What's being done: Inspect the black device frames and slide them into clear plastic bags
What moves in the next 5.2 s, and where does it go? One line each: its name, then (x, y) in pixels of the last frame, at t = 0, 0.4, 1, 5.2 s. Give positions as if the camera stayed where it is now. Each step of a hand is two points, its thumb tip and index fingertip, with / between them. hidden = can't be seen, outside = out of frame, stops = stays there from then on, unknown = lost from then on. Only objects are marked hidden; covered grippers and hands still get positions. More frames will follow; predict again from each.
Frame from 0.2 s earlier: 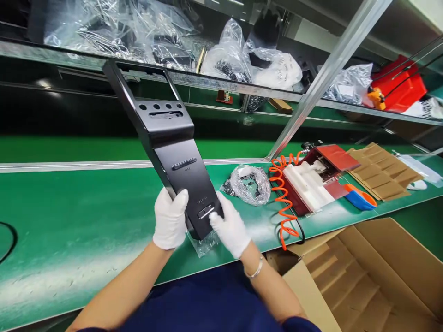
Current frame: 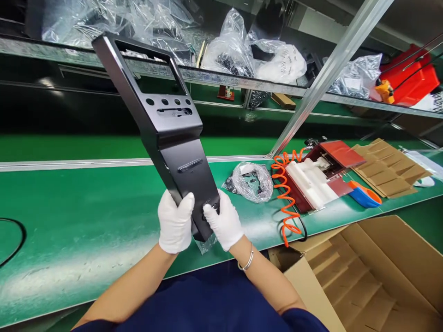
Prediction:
black device frame: (176, 148) (182, 146) (220, 144) hidden
left hand: (193, 192)/(185, 189) (193, 186)/(192, 179) (221, 196)/(204, 169) unknown
right hand: (200, 206)/(204, 191) (225, 195)/(217, 192) (230, 192)/(230, 194) (229, 230)/(225, 226)

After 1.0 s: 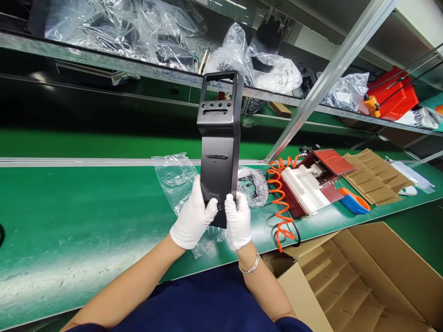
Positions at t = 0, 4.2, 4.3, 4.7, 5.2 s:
black device frame: (219, 148) hidden (195, 175) (237, 194) (243, 205)
right hand: (227, 195)/(227, 197) (225, 233)/(221, 229) (232, 228)/(228, 222) (287, 221)/(286, 206) (283, 218)/(274, 214)

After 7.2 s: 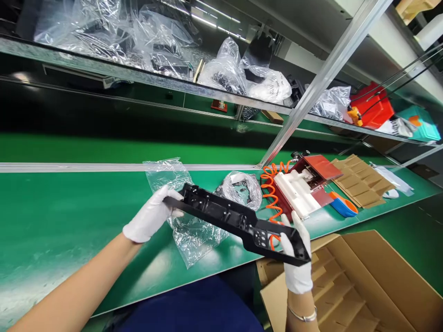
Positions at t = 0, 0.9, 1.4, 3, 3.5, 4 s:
black device frame: (239, 221) (275, 235) (260, 239) (209, 216) (232, 228) (244, 226)
clear plastic bag: (186, 217) (173, 191) (167, 187) (173, 182) stops
left hand: (175, 186)/(182, 199) (179, 186)/(176, 179) (199, 213)/(195, 222) unknown

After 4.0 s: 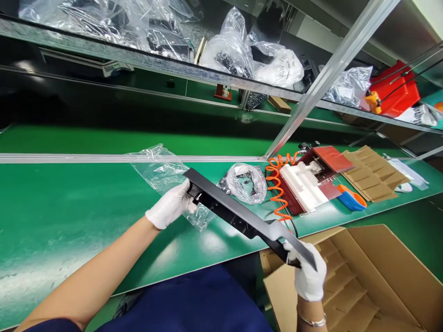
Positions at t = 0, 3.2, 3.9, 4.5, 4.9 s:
black device frame: (249, 219) (202, 192) (207, 202) (208, 218) (205, 220)
clear plastic bag: (170, 180) (200, 192) (204, 203) (202, 218) (198, 221)
left hand: (195, 180)/(202, 189) (229, 233)/(231, 232) (220, 255)/(221, 259) (179, 194)/(175, 180) (186, 197)/(186, 187)
right hand: (300, 250)/(299, 255) (222, 212)/(220, 212) (224, 219)/(224, 220) (244, 242)/(239, 237) (242, 244)/(239, 241)

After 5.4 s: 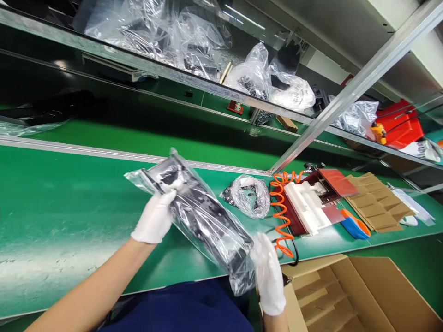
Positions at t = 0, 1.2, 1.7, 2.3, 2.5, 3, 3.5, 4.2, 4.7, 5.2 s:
black device frame: (202, 219) (203, 227) (271, 245) (242, 257) (224, 261) (209, 182) (209, 180) (241, 166) (243, 165) (227, 180)
clear plastic bag: (197, 219) hidden hidden (115, 208) stops

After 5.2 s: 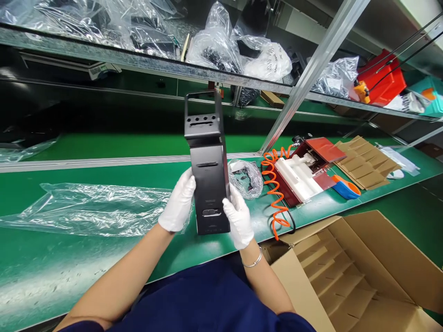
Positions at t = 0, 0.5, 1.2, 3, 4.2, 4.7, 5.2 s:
black device frame: (208, 164) (184, 178) (224, 201) hidden (236, 218) (226, 218) (223, 217)
clear plastic bag: (90, 210) (90, 210) (90, 210) (103, 209) (107, 210) (124, 212) (117, 210)
left hand: (195, 176)/(203, 167) (170, 163)/(191, 171) (216, 203)/(207, 194) (190, 215)/(182, 213) (178, 213)/(176, 221) (177, 214)/(175, 222) (180, 213)/(175, 225)
right hand: (223, 201)/(226, 182) (215, 220)/(212, 203) (280, 199)/(283, 200) unknown

